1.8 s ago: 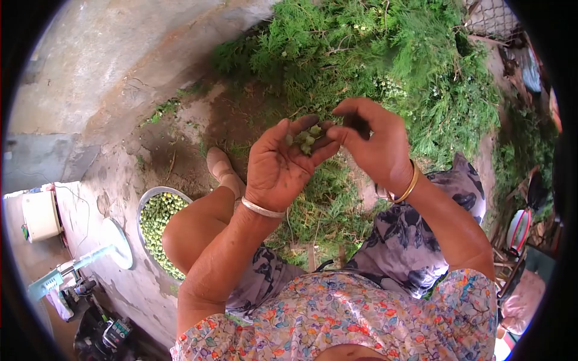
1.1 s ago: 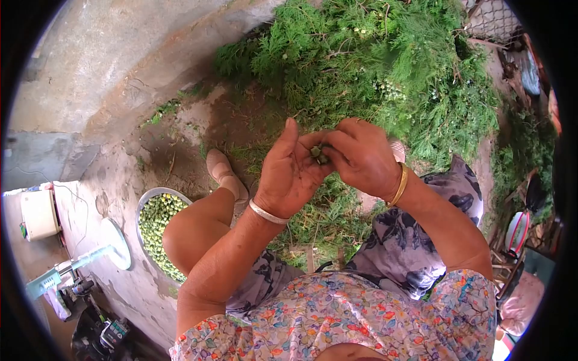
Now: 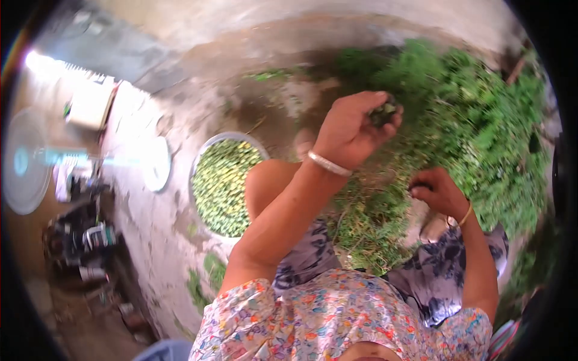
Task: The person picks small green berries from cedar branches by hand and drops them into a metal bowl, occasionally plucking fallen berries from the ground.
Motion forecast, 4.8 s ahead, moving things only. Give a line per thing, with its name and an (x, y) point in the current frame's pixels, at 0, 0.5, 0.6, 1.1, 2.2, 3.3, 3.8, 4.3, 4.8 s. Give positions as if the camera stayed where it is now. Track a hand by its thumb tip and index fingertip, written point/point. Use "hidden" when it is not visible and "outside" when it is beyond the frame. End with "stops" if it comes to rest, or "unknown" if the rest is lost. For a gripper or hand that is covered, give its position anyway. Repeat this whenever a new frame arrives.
left hand: (376, 95)/(382, 98) (200, 172)/(201, 166) (203, 169)/(206, 166) (379, 132)/(380, 120) (393, 172)/(404, 166) (407, 163)/(411, 148) (415, 212)/(424, 201) (406, 173)/(405, 161) (400, 167)/(401, 160)
right hand: (417, 196)/(415, 190) (419, 205)/(422, 198) (419, 209)/(420, 205) (435, 235)/(437, 227) (426, 245)/(433, 239) (443, 229)/(445, 216) stops

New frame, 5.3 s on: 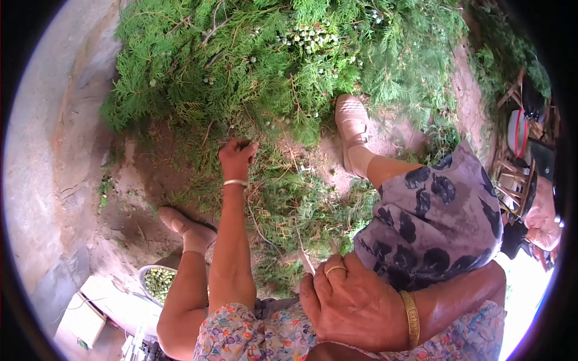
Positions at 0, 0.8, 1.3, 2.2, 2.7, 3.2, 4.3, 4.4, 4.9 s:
few small green berries: (242, 147) (324, 174) (289, 167) (227, 154) (219, 194) hidden hidden hidden hidden
clump of cedar sprigs with berries: hidden (229, 160) (229, 160) (229, 160) (229, 160) (229, 160) (241, 150) (243, 149) (180, 172)
left hand: (254, 148)/(251, 144) (327, 174)/(325, 169) (333, 177)/(336, 168) (230, 154)/(224, 152) (209, 185)/(210, 184) (163, 302)/(157, 303) (249, 155)/(234, 148) (243, 159)/(233, 151) (144, 220)/(141, 204)
right hand: (324, 307)/(319, 277) (340, 306)/(333, 277) (340, 299)/(334, 269) (317, 309)/(304, 283) (328, 300)/(318, 282) (360, 275)/(351, 265) (340, 284)/(322, 258) (339, 283)/(327, 261) (259, 304)/(238, 280)

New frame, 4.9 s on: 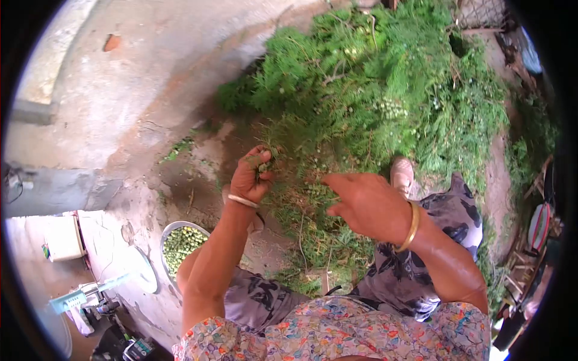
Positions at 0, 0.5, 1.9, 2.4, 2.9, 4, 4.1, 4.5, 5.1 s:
clump of cedar sprigs with berries: (266, 162) (312, 189) (317, 197) (322, 195) (308, 189) (316, 188) stops
handful of plucked green berries: hidden hidden hidden hidden (326, 171) (318, 174) (319, 175) (320, 180) (323, 188)
left hand: (265, 155)/(265, 146) (286, 182)/(300, 178) (286, 174)/(304, 180) (299, 182)/(306, 187) (268, 164)/(300, 176) (280, 166)/(303, 180) (278, 166)/(302, 180) (276, 164)/(306, 181) (272, 162)/(305, 177)
right hand: (336, 212)/(335, 187) (290, 182)/(284, 171) (308, 195)/(306, 182) (311, 191)/(308, 181) (328, 173)/(320, 169) (321, 177)/(316, 171) (322, 174)/(318, 169) (307, 195)/(303, 195) (323, 168)/(312, 181)

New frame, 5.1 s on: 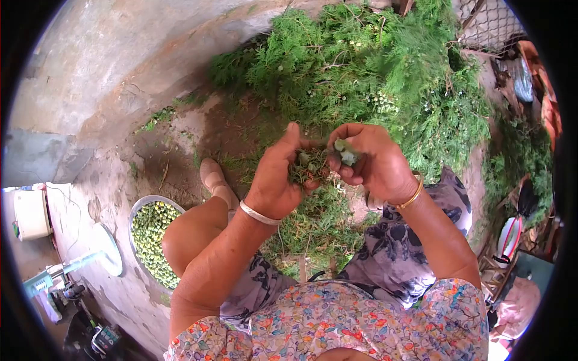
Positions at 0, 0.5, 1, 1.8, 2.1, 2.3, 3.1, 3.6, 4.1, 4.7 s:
handful of plucked green berries: (346, 153) (344, 159) (343, 158) (341, 156) (348, 153) (349, 154) (353, 158) (363, 155) (350, 170) (351, 157)
left hand: (291, 123)/(319, 145) (294, 123)/(327, 147) (309, 134)/(332, 151) (286, 125)/(317, 141) (288, 126)/(314, 139) (293, 127)/(314, 138) (280, 122)/(322, 142) (292, 130)/(323, 144) (297, 134)/(327, 152) (286, 127)/(316, 144)
right hand: (350, 133)/(334, 146) (319, 163)/(319, 160) (331, 150)/(328, 151) (327, 160)/(323, 151) (333, 157)/(329, 154) (342, 139)/(335, 148) (337, 161)/(337, 159) (353, 159)/(353, 156) (340, 171)/(334, 165) (327, 170)/(333, 156)

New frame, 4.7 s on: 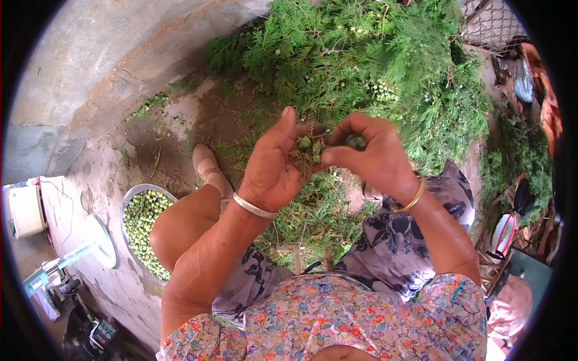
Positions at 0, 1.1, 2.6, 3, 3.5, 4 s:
clump of cedar sprigs with berries: (309, 150) (323, 144) (324, 197) hidden hidden hidden
handful of plucked green berries: (356, 143) (346, 134) (364, 133) (357, 142) (383, 149) (412, 159)
left hand: (285, 109)/(317, 128) (324, 138)/(332, 123) (339, 172)/(340, 178) (304, 118)/(339, 139) (309, 155)/(313, 153) (274, 167)/(272, 157)
right hand: (329, 155)/(335, 141) (331, 141)/(330, 136) (361, 112)/(352, 124) (339, 143)/(341, 144) (347, 148)/(347, 155) (409, 131)/(395, 145)

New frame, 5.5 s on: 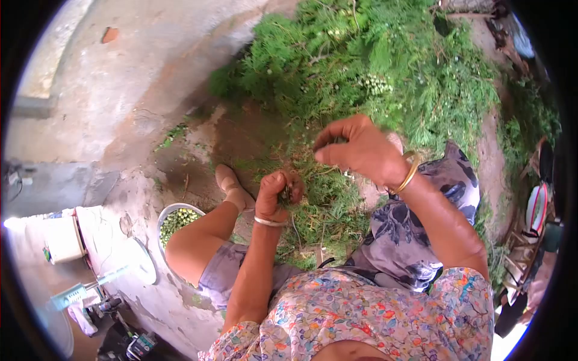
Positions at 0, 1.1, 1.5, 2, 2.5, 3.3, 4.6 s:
small tuft of cedar sprigs with berries: (286, 192) (286, 262) (290, 264) (288, 263) (293, 260) (303, 247) (303, 265)
left hand: (277, 176)/(289, 187) (242, 249)/(287, 238) (255, 249)/(291, 243) (270, 259)/(290, 245) (273, 249)/(297, 237) (287, 248)/(299, 234) (306, 270)/(307, 259)
right hand: (320, 155)/(320, 152) (306, 275)/(297, 259) (302, 267)/(300, 258) (333, 248)/(339, 234) (301, 271)/(305, 262) (311, 253)/(315, 243) (316, 265)/(309, 267)

